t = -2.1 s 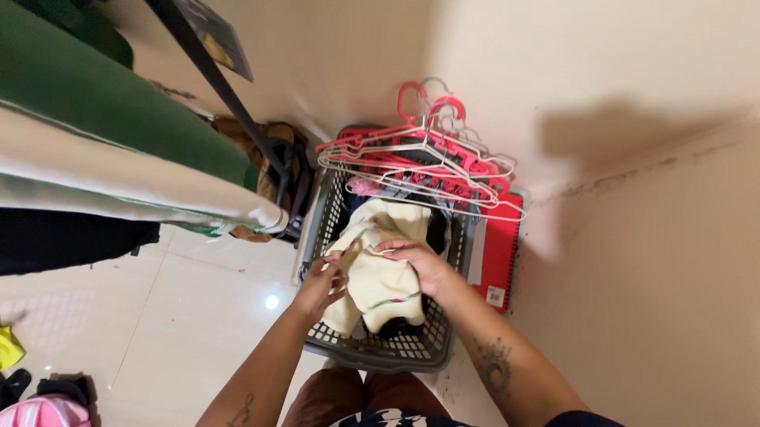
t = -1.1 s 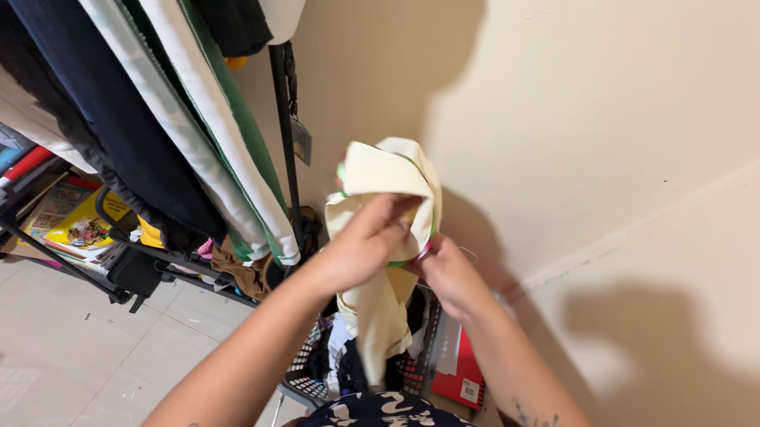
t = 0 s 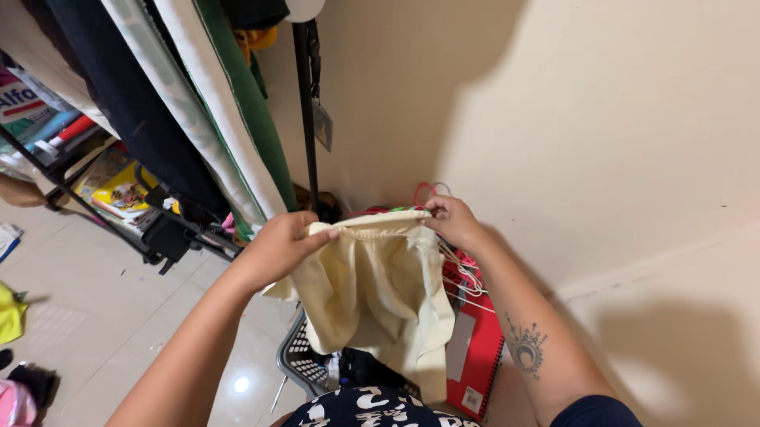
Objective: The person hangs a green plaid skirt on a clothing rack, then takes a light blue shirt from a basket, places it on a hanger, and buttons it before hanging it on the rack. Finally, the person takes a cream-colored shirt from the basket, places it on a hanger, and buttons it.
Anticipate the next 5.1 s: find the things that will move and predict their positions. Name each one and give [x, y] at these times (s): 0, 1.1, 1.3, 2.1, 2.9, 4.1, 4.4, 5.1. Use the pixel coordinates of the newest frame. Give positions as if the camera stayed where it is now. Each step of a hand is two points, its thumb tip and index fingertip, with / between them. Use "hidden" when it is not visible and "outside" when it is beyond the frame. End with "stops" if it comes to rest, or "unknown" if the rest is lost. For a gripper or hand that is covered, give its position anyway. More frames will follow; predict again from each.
cream button-up shirt: [374, 291] [335, 273] [328, 275] [303, 338] [340, 339] [348, 342] [330, 365] [327, 359]
white wire hanger: hidden [451, 241] [446, 227] [466, 216] [337, 213] [389, 255] [367, 272] [377, 280]
left hand: [336, 232]/[320, 229] [271, 233]/[295, 210] [261, 238]/[296, 188] [378, 210]/[382, 200] [245, 196]/[273, 179] [309, 347]/[342, 296] [319, 325]/[336, 306] [330, 327]/[320, 305]
right hand: [421, 222]/[423, 214] [454, 222]/[465, 234] [481, 203]/[488, 217] [467, 182]/[518, 203] [506, 276]/[474, 255] [414, 277]/[400, 266] [396, 293]/[396, 288] [372, 298]/[367, 286]

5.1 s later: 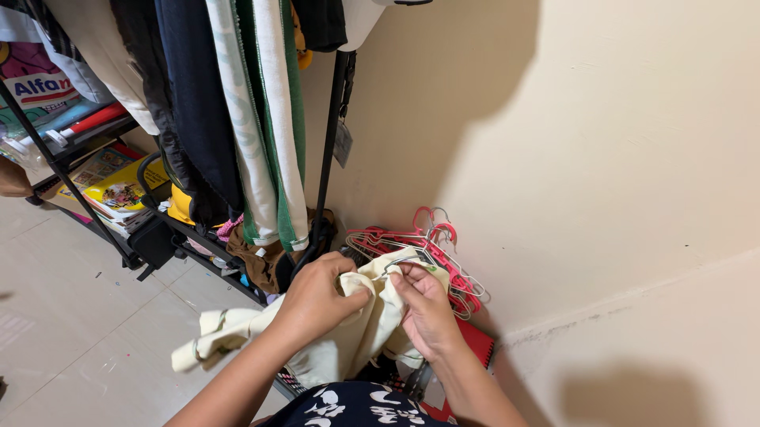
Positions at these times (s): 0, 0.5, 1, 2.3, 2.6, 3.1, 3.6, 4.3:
cream button-up shirt: [356, 323] [360, 311] [348, 309] [343, 294] [346, 292] [347, 294] [343, 300] [353, 282]
white wire hanger: [401, 262] [389, 259] [379, 247] [390, 227] [393, 224] [389, 220] [379, 229] [373, 207]
left hand: [364, 294]/[354, 277] [365, 300]/[354, 298] [356, 279]/[361, 288] [360, 247]/[368, 254] [362, 246]/[372, 252] [369, 245]/[370, 250] [357, 252]/[363, 258] [347, 224]/[353, 229]
right hand: [397, 276]/[391, 267] [371, 290]/[371, 282] [365, 282]/[366, 276] [371, 254]/[377, 244] [374, 255]/[375, 247] [379, 261]/[378, 249] [368, 267]/[370, 257] [410, 280]/[409, 273]

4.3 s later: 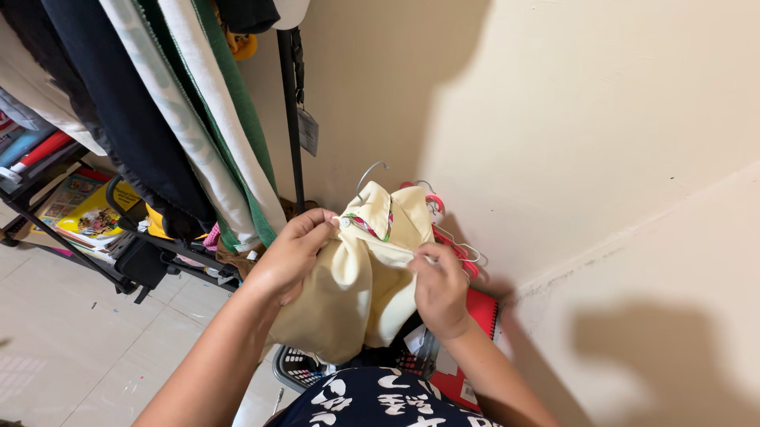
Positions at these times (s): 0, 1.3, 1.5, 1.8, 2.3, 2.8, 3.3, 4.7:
cream button-up shirt: [356, 279] [346, 310] [352, 324] [358, 322] [358, 289] [364, 274] [368, 283] [331, 275]
white wire hanger: [361, 196] hidden hidden hidden hidden hidden [383, 212] hidden
left hand: [337, 220]/[345, 224] [343, 262]/[351, 254] [352, 284]/[353, 283] [343, 284]/[338, 282] [360, 244]/[359, 242] [369, 236]/[367, 224] [380, 241]/[379, 225] [337, 239]/[339, 226]
right hand: [416, 264]/[413, 258] [390, 305]/[397, 302] [384, 303]/[395, 296] [374, 299]/[377, 292] [384, 245]/[374, 239] [383, 230]/[385, 204] [392, 237]/[409, 192] [357, 238]/[367, 195]

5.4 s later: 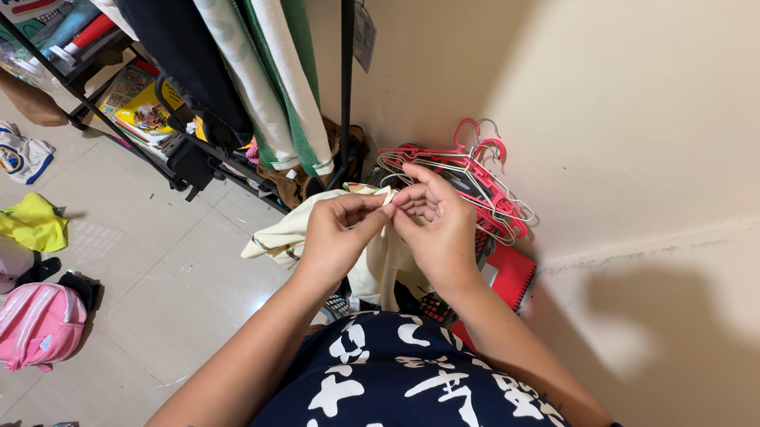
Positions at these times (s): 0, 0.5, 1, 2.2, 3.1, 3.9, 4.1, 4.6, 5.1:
cream button-up shirt: [368, 255] [369, 252] [368, 259] [374, 243] [373, 246] [386, 260] [382, 252] [376, 258] [374, 264]
white wire hanger: [389, 180] [383, 176] [370, 174] [355, 173] [355, 150] [374, 204] [365, 192] hidden hidden
left hand: [387, 211]/[392, 204] [381, 203]/[386, 206] [376, 199]/[384, 199] [377, 200]/[352, 168] [392, 219]/[381, 172] [375, 245]/[366, 232] [366, 241]/[378, 233] [371, 220]/[363, 203] [384, 227]/[375, 208]
right hand: [391, 207]/[404, 162] [392, 205]/[407, 159] [386, 204]/[402, 161] [390, 202]/[409, 145] [420, 221]/[412, 205] [428, 213]/[421, 206] [426, 204]/[422, 194] [407, 215]/[410, 203] [393, 224]/[387, 214]

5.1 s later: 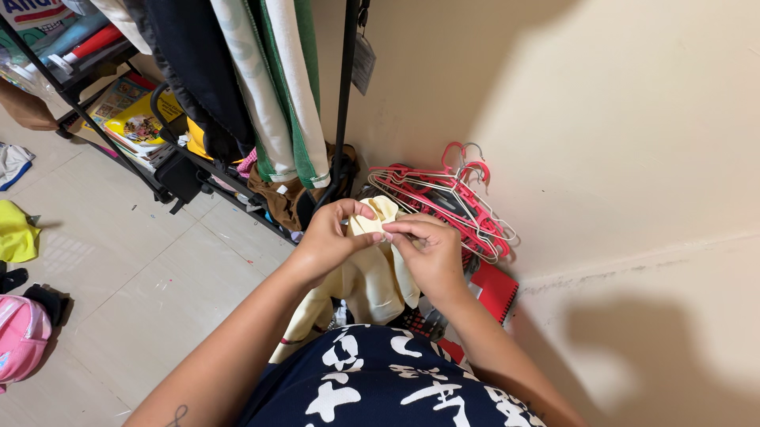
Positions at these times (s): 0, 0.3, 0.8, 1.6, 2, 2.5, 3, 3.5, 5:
left hand: [381, 238]/[373, 218] [374, 226]/[369, 207] [379, 222]/[370, 209] [383, 234]/[400, 194] [390, 242]/[400, 212] [383, 244]/[379, 231] [381, 240]/[384, 219] [391, 244]/[386, 227] [386, 238]/[397, 216]
right hand: [389, 235]/[385, 225] [386, 233]/[386, 210] [382, 228]/[385, 206] [391, 234]/[378, 219] [388, 237]/[378, 223] [388, 243]/[381, 221] [389, 242]/[384, 217] [398, 234]/[401, 218] [405, 234]/[402, 224]

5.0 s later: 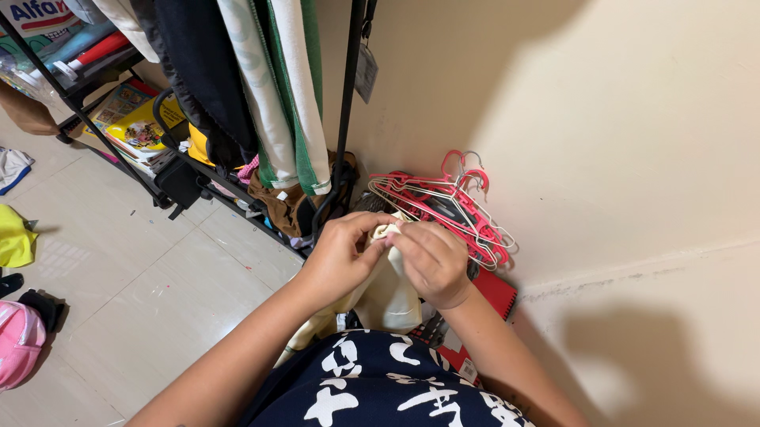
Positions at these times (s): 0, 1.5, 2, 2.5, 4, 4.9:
cream button-up shirt: [378, 287] [380, 289] [378, 282] [375, 271] [371, 284] [370, 292]
white wire hanger: hidden [358, 214] hidden hidden hidden [332, 224]
left hand: [385, 242]/[395, 220] [384, 254]/[384, 242] [381, 231]/[377, 224] [359, 219]/[360, 221] [385, 239]/[385, 229] [384, 249]/[382, 240]
right hand: [404, 238]/[400, 228] [401, 231]/[389, 231] [406, 236]/[394, 220] [420, 222]/[414, 208] [394, 236]/[392, 208] [394, 253]/[388, 214]

